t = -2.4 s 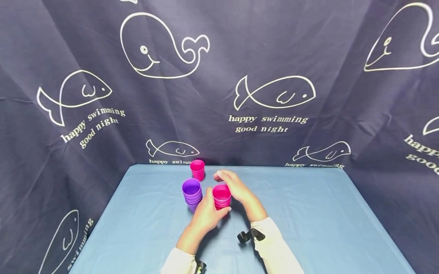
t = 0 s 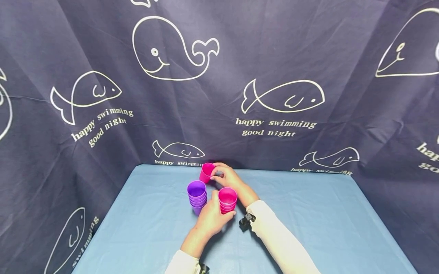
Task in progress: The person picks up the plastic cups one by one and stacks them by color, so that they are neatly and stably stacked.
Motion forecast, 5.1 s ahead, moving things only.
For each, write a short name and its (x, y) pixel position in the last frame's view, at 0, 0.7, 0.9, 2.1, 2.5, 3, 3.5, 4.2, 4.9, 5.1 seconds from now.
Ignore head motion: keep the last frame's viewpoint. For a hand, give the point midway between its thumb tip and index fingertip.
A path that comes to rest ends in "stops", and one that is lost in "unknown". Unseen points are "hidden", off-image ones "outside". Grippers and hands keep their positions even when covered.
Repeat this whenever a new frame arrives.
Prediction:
pink plastic cup: (207, 173) (218, 172) (220, 173) (235, 176) (239, 174) (240, 174) (235, 178) (230, 187) (227, 193) (227, 195)
right hand: (216, 178) (223, 170) (224, 168) (234, 174) (237, 172) (238, 172) (233, 177) (228, 188) (225, 196) (226, 197)

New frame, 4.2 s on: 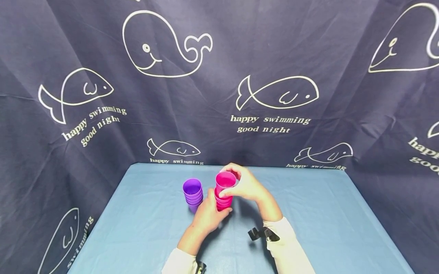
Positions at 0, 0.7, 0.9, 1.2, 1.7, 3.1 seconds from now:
pink plastic cup: (226, 184) (222, 191) (222, 192) stops
right hand: (224, 185) (221, 194) (222, 195) stops

